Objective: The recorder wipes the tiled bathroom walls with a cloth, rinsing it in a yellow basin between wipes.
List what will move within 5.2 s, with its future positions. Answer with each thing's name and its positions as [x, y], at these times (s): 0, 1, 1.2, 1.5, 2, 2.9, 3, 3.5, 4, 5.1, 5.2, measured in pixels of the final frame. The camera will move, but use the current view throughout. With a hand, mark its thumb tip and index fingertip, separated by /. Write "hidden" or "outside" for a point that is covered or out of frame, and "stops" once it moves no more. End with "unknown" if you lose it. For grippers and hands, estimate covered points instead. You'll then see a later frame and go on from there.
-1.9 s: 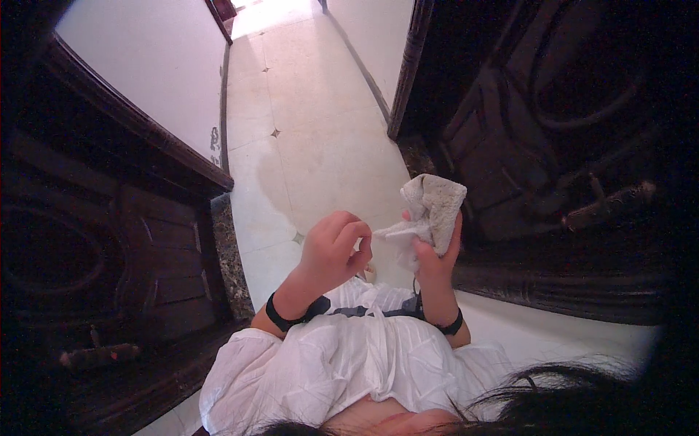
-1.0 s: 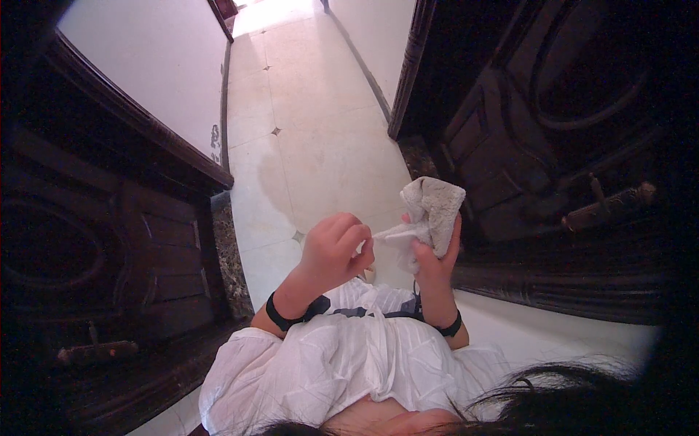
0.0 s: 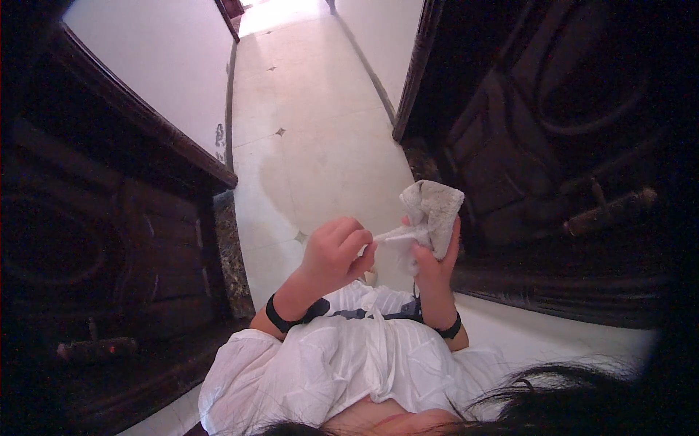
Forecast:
white cleaning cloth bundle: [429, 218] [467, 242] [485, 281] [434, 406] outside outside outside outside outside hidden hidden
left hand: [369, 244]/[364, 242] [397, 260]/[396, 255] [414, 279]/[418, 277] [409, 349]/[421, 347] outside outside outside outside outside outside outside
right hand: [415, 247]/[443, 203] [448, 266]/[484, 230] [462, 301]/[502, 281] [409, 411]/[451, 410] outside outside outside outside unknown

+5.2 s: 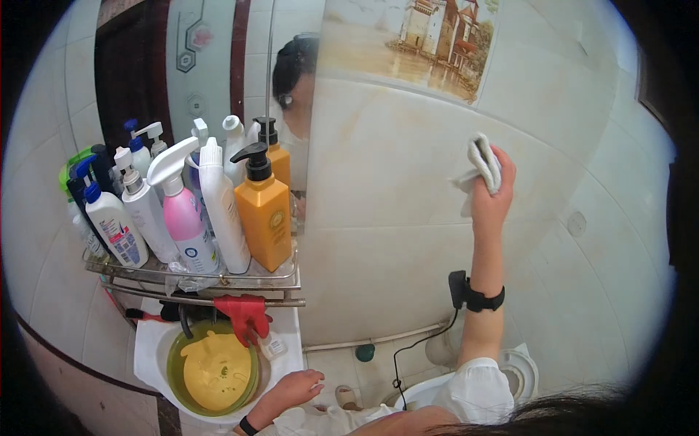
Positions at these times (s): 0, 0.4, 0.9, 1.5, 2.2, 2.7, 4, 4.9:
white cleaning cloth bundle: [482, 167] [423, 117] [418, 113] [409, 109] [381, 126] [399, 96] [305, 134] [423, 172]
left hand: [321, 388]/[320, 380] [336, 368]/[333, 360] [345, 357]/[341, 350] [343, 358]/[340, 345] [346, 370]/[348, 357] [344, 383]/[344, 370] [335, 371]/[330, 360] [346, 350]/[344, 341]
right hand: [484, 182]/[493, 151] [435, 141]/[424, 105] [416, 134]/[420, 103] [415, 120]/[411, 97] [380, 140]/[370, 122] [407, 101]/[401, 87] [316, 149]/[308, 121] [422, 185]/[423, 167]

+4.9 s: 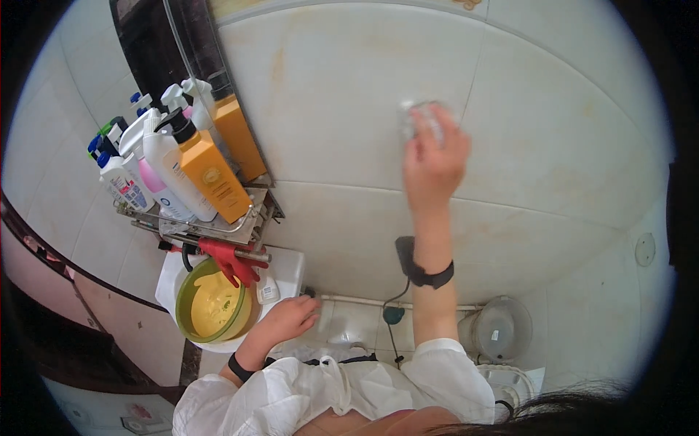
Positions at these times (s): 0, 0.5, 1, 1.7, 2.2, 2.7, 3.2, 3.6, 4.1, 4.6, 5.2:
white cleaning cloth bundle: [421, 122] [415, 105] [385, 147] [234, 348] [208, 368] [193, 377] [190, 373] [192, 369] [191, 373] [186, 345] [215, 286]
left hand: [315, 317]/[317, 306] [323, 317]/[325, 307] [306, 333]/[303, 320] [263, 361]/[247, 340] [215, 369]/[207, 355] [196, 374]/[189, 367] [194, 368]/[183, 361] [197, 368]/[186, 359] [193, 371]/[183, 363] [188, 351]/[178, 339] [207, 289]/[208, 278]
right hand: [423, 140]/[418, 115] [423, 119]/[414, 98] [392, 151]/[386, 133] [226, 329]/[217, 324] [207, 352]/[197, 346] [218, 273]/[219, 263] [227, 271]/[232, 266] [228, 269]/[234, 264] [209, 277]/[209, 280] [211, 268]/[208, 270] [227, 271]/[222, 276]

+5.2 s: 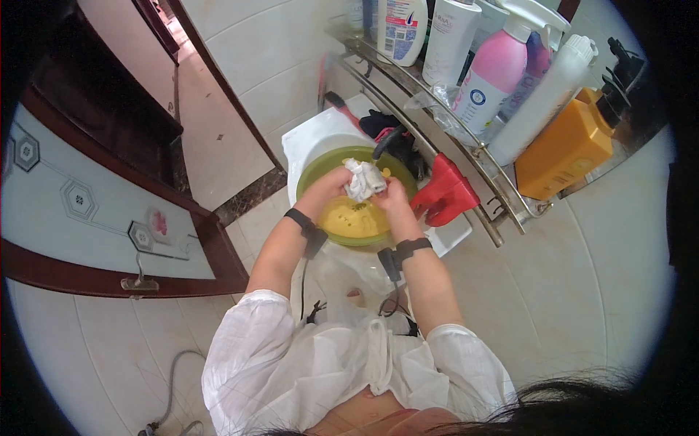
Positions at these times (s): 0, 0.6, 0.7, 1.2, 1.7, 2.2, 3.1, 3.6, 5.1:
left hand: [358, 179]/[366, 169] [365, 171]/[363, 168] [367, 170]/[368, 170] [371, 165]/[371, 163] [362, 168]/[360, 165] [380, 176]/[376, 170] [354, 163]/[351, 164] [357, 173]/[357, 173] [363, 160]/[365, 165]
right hand: [386, 177]/[375, 175] [370, 173]/[360, 170] [368, 170]/[358, 165] [375, 164]/[364, 165] [366, 169]/[355, 165] [390, 166]/[370, 163] [367, 160]/[357, 159] [365, 161]/[358, 163] [376, 168]/[361, 165]

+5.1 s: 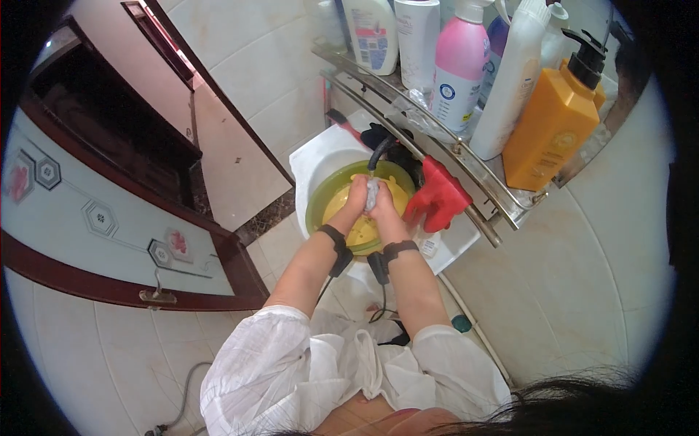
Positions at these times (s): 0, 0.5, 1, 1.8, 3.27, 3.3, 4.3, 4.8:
white cleaning cloth bundle: [371, 194] [360, 186] [370, 185] [352, 187] [365, 202] [363, 202] [378, 188] [374, 192]
left hand: [364, 174]/[367, 178] [356, 188]/[357, 176] [349, 186]/[351, 181] [356, 184]/[358, 183] [364, 197]/[365, 187] [363, 197]/[365, 187] [369, 170]/[378, 174] [369, 169]/[379, 175]
right hand: [379, 181]/[365, 179] [371, 175]/[365, 172] [383, 175]/[374, 170] [361, 181]/[350, 179] [397, 177]/[415, 170] [397, 176]/[414, 170] [394, 181]/[401, 174] [379, 172]/[371, 174]

